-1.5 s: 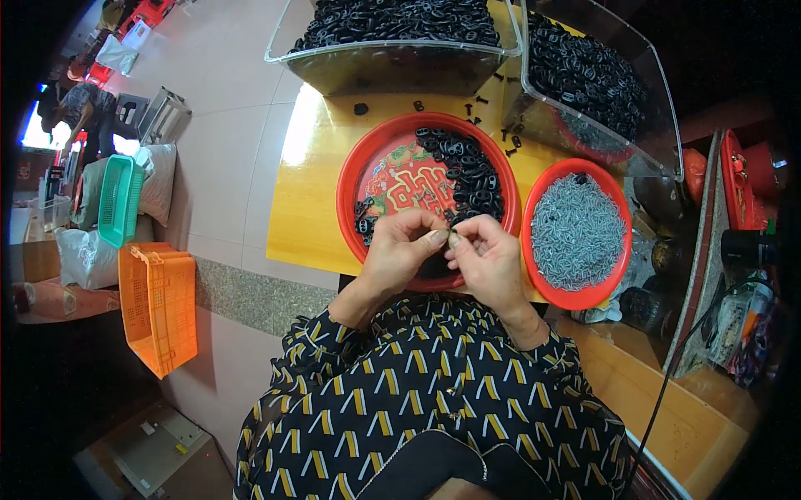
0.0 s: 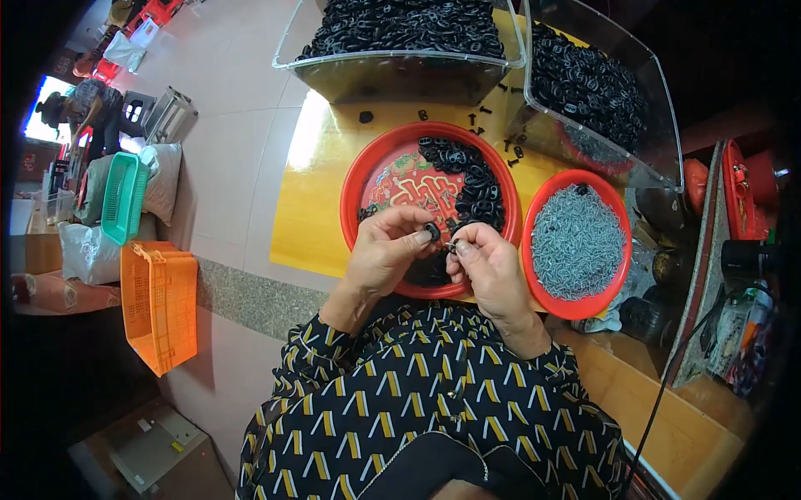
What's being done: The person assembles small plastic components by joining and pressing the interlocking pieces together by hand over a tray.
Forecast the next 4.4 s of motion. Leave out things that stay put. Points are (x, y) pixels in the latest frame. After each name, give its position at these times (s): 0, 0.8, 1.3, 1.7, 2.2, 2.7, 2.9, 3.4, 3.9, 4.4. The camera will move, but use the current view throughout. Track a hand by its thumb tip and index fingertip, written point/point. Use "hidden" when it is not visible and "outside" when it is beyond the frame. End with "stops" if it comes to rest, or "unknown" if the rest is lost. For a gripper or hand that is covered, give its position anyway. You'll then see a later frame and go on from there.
black plastic cord lock housing: (432, 231) (433, 253) (432, 252) (428, 251) (431, 257) (438, 258) (437, 257) (438, 261) (437, 250) (541, 137)
left hand: (425, 234)/(430, 218) (428, 253)/(430, 243) (430, 259)/(436, 242) (425, 261)/(431, 239) (429, 267)/(436, 243) (435, 271)/(442, 249) (432, 267)/(439, 248) (435, 269)/(441, 252) (433, 260)/(440, 240) (407, 261)/(408, 236)
right hand: (460, 243)/(452, 242) (460, 251)/(455, 243) (463, 251)/(459, 240) (455, 257)/(456, 248) (450, 262)/(454, 253) (448, 262)/(450, 254) (448, 262)/(448, 252) (447, 264)/(446, 259) (448, 251)/(445, 246) (548, 170)/(536, 160)

